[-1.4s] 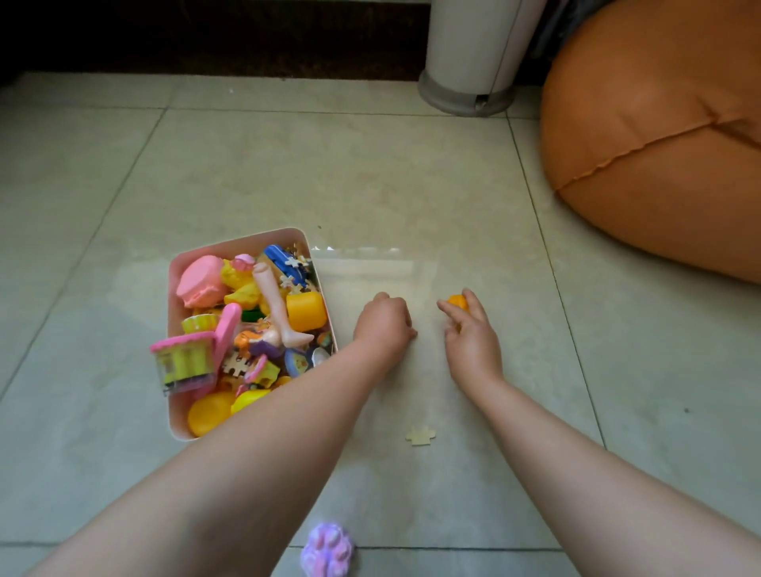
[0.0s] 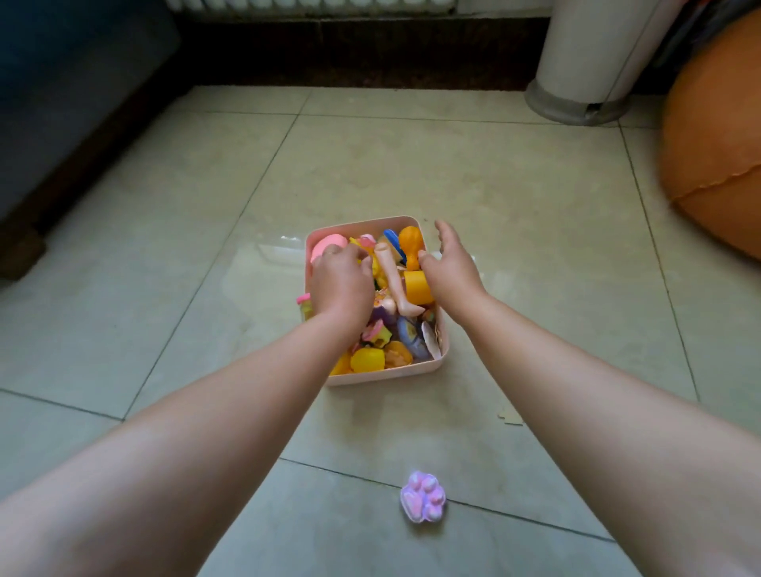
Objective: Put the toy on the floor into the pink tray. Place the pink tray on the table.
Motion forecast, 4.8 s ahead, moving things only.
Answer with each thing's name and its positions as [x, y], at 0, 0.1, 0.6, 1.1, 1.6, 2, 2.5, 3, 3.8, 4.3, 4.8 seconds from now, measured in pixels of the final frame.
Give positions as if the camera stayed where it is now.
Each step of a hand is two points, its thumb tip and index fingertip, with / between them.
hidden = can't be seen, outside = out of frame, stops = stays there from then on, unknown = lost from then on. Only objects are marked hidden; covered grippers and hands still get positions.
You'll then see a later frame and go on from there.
pink tray of toys: [375, 301] [375, 301] [375, 301] [375, 301] [375, 301] [375, 301] [375, 301] [373, 296] [374, 419] hidden hidden
purple paw-shaped toy: [422, 497] [422, 497] [422, 497] [427, 489] [442, 396] [384, 324] [375, 338] [383, 345] [386, 517] stops
small beige puzzle piece: [511, 416] [511, 416] [499, 408] [488, 400] [476, 393] [486, 388] [415, 326] hidden hidden hidden hidden
left hand: [361, 251]/[359, 253] [378, 249]/[376, 246] [467, 445]/[447, 418] [415, 501]/[438, 471] [433, 420]/[444, 381] [393, 335]/[383, 312] [380, 337]/[363, 314] [382, 356]/[369, 325] [144, 490]/[233, 490] unknown
right hand: [424, 250]/[437, 221] [455, 270]/[460, 241] [484, 417]/[503, 399] [480, 388]/[494, 379] [465, 375]/[483, 364] [468, 399]/[486, 381] [418, 318]/[429, 316] [443, 310]/[442, 316] [511, 536]/[485, 560] unknown

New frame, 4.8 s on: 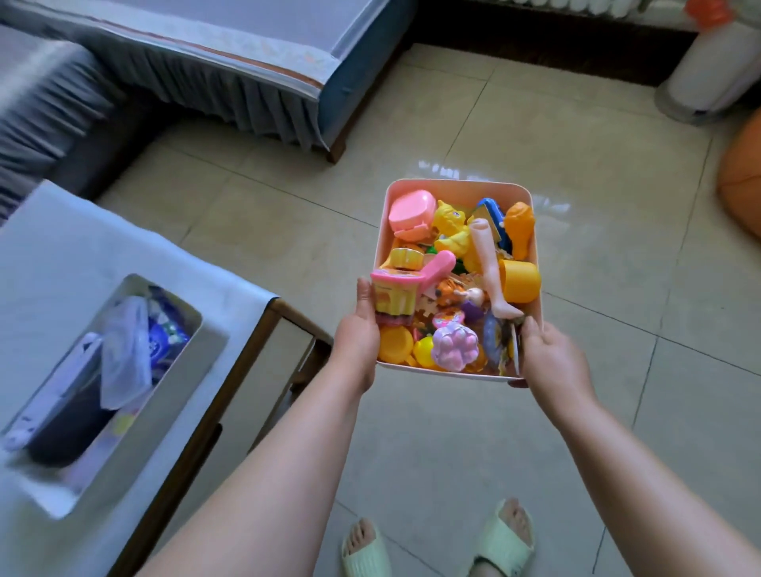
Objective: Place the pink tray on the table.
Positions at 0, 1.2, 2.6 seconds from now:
pink tray of toys: [458, 280] outside outside
left hand: [362, 271]/[394, 301] outside outside
right hand: [525, 314]/[506, 334] outside outside

